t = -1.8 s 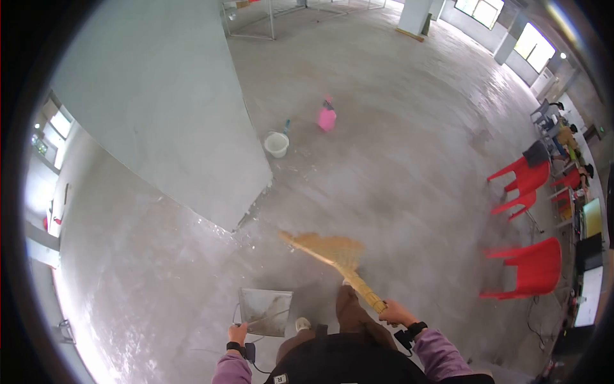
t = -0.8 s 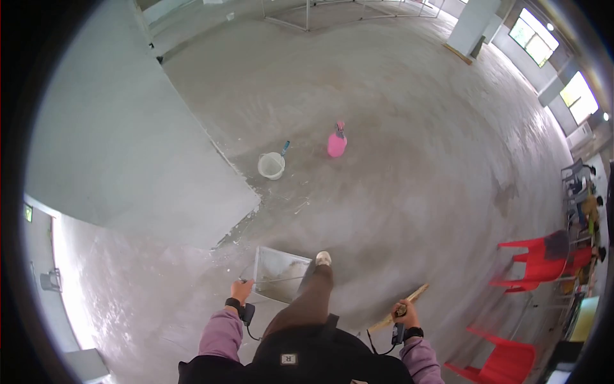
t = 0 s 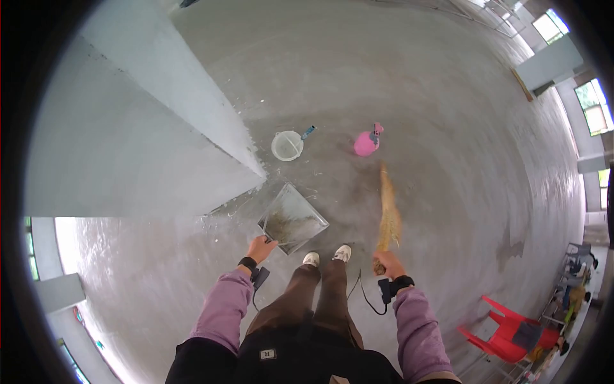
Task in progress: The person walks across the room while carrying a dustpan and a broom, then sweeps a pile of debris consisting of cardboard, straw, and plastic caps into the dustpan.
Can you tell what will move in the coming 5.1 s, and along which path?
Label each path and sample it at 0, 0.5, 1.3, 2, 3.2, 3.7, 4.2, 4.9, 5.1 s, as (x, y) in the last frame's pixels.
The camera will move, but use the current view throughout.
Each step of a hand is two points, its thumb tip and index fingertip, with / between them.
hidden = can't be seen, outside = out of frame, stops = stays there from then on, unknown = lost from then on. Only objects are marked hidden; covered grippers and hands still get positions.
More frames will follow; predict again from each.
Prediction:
straw broom: (389, 223) (333, 212) (321, 169) (342, 207) (297, 212) (345, 245) (455, 232) (464, 234) (485, 240)
long-handled metal dustpan: (293, 219) (287, 212) (271, 211) (275, 214) (254, 250) (270, 249) (331, 231) (419, 212) (426, 210)
left hand: (276, 242)/(268, 245) (281, 236)/(274, 239) (278, 235)/(273, 238) (279, 239)/(272, 241) (247, 270)/(245, 275) (255, 267)/(254, 274) (305, 247)/(297, 254) (403, 208)/(393, 210) (408, 203)/(399, 206)
right hand: (374, 256)/(376, 259) (368, 276)/(370, 277) (325, 215)/(329, 215) (375, 271)/(379, 262) (336, 274)/(336, 256) (390, 309)/(393, 290) (441, 278)/(445, 271) (468, 294)/(472, 282) (477, 292)/(473, 290)

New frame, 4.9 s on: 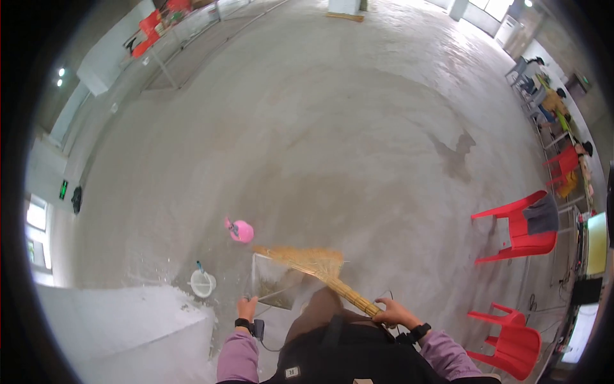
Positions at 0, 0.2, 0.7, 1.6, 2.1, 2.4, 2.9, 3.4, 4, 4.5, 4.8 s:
straw broom: (321, 271) (358, 246) (444, 227) (494, 153) (503, 145) (501, 127) (511, 113) (515, 132) (504, 94) (506, 104) (495, 95)
long-handled metal dustpan: (276, 283) (286, 272) (306, 231) (394, 126) (426, 110) (440, 105) (455, 96) (464, 93) (474, 86) stops
left hand: (256, 298)/(252, 305) (259, 288)/(256, 295) (278, 237)/(275, 243) (369, 111)/(365, 116) (412, 95)/(408, 97) (425, 86)/(420, 88) (443, 78)/(441, 79) (453, 75)/(450, 76) (468, 77)/(465, 78) stops
right hand: (376, 316)/(377, 297) (387, 305)/(391, 297) (433, 243)/(431, 247) (498, 158)/(496, 159) (495, 144)/(496, 147) (489, 123)/(490, 119) (506, 114)/(506, 115) (505, 124)/(506, 125) (505, 97)/(505, 98) stops

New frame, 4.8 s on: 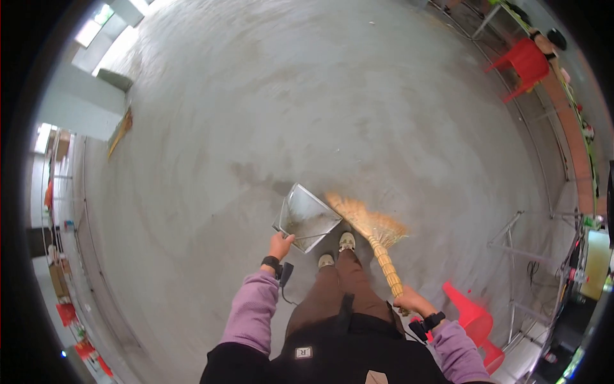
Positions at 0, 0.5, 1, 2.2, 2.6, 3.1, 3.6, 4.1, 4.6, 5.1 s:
straw broom: (374, 232) (374, 199) (350, 202) (369, 158) (320, 127) (248, 52) (219, 35) (204, 21) (181, 8) (180, 1)
long-handled metal dustpan: (307, 218) (299, 216) (291, 217) (242, 249) (204, 210) (176, 138) (170, 117) (145, 84) (140, 64) (143, 53)
left hand: (294, 235)/(287, 239) (289, 238)/(283, 240) (285, 241)/(279, 245) (231, 264)/(236, 269) (193, 234)/(197, 239) (163, 167)/(167, 171) (156, 134)/(158, 137) (136, 96)/(137, 98) (129, 74)/(130, 75) (133, 60)/(134, 61)
right hand: (395, 303)/(399, 300) (409, 264)/(411, 259) (400, 266)/(403, 259) (368, 163)/(370, 167) (319, 102)/(320, 104) (243, 35)/(243, 36) (219, 23)/(220, 23) (207, 12)/(207, 13) (183, 2)/(183, 3) outside

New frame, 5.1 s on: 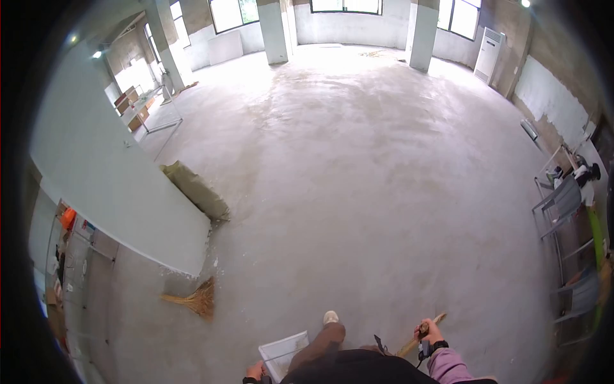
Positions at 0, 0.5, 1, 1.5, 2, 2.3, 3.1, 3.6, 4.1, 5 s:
straw broom: (419, 335) (415, 275) (410, 183) (408, 147) (407, 120) (408, 99) (407, 81) (404, 65) (399, 54) (398, 43)
long-handled metal dustpan: (283, 354) (284, 253) (304, 192) (319, 145) (335, 103) (344, 94) (358, 73) (362, 61) (365, 61) (367, 48)
left hand: (261, 361)/(263, 366) (264, 274)/(264, 281) (276, 197)/(276, 202) (303, 142)/(302, 144) (322, 103)/(322, 105) (330, 91)/(330, 93) (349, 70)/(349, 72) (356, 60)/(356, 61) (357, 58)/(357, 58) (360, 45)/(360, 45)
right hand: (423, 321)/(422, 325) (424, 255)/(424, 257) (420, 165)/(420, 166) (414, 141)/(414, 143) (413, 114)/(412, 115) (415, 95)/(414, 95) (410, 80)/(410, 80) (407, 63)/(408, 63) (400, 53)/(400, 54) (398, 44)/(398, 44)

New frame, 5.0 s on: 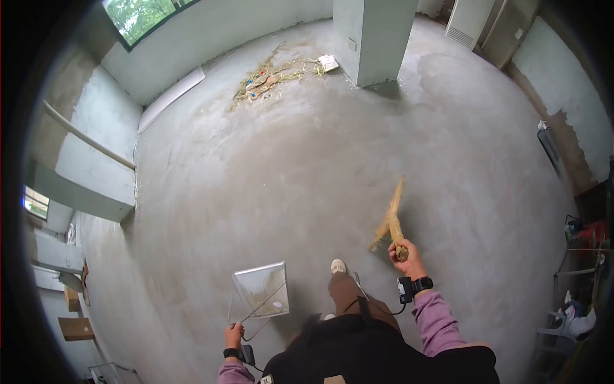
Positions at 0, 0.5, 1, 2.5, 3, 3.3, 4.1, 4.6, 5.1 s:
straw broom: (391, 219) (362, 164) (325, 115) (302, 64) (325, 52) (323, 49) (324, 29) (300, 31) (308, 24)
long-handled metal dustpan: (262, 290) (271, 267) (255, 216) (260, 133) (263, 110) (261, 92) (268, 64) (273, 58) (269, 51)
white cardboard piece: (328, 62) (328, 62) (328, 62) (328, 62) (328, 62) (328, 62) (328, 62) (328, 62) (298, 21)
left hand: (239, 322)/(241, 326) (238, 292)/(240, 296) (232, 239)/(234, 243) (232, 142)/(233, 147) (246, 119)/(246, 124) (248, 100)/(248, 104) (253, 67)/(253, 72) (262, 61)/(262, 65) (265, 53)/(264, 58)
right hand: (399, 241)/(397, 243) (345, 179)/(349, 180) (336, 133)/(336, 137) (314, 68)/(313, 71) (328, 60)/(330, 62) (320, 56)/(322, 56) (328, 33)/(329, 34) (321, 25)/(321, 28) (313, 23)/(314, 25)

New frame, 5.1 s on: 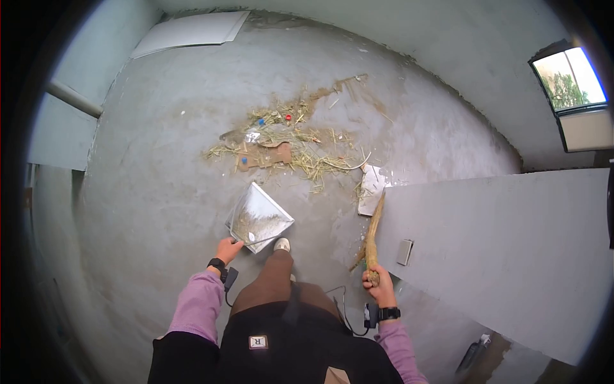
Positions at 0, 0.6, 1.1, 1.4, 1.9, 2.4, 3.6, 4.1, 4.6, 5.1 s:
straw broom: (371, 240) (340, 212) (365, 207) (363, 186) (392, 182) (402, 136) (444, 135) (428, 95) (466, 132) (437, 113)
long-handled metal dustpan: (259, 218) (257, 211) (262, 211) (269, 212) (278, 200) (288, 169) (315, 134) (331, 132) (326, 129) (329, 122)
white cardboard piece: (371, 190) (309, 149) stops
left hand: (241, 242)/(237, 245) (245, 236)/(242, 237) (248, 237)/(244, 239) (251, 236)/(246, 238) (247, 223)/(241, 226) (257, 189)/(252, 196) (281, 149)/(277, 155) (289, 142)/(287, 148) (284, 140)/(282, 146) (295, 120)/(292, 126)
right hand: (371, 267)/(370, 267) (362, 269)/(358, 269) (356, 224)/(357, 225) (392, 227)/(386, 230) (381, 206)/(380, 208) (422, 188)/(416, 190) (429, 149)/(429, 151) (435, 139)/(435, 141) (445, 133)/(447, 136) (414, 123)/(412, 127)

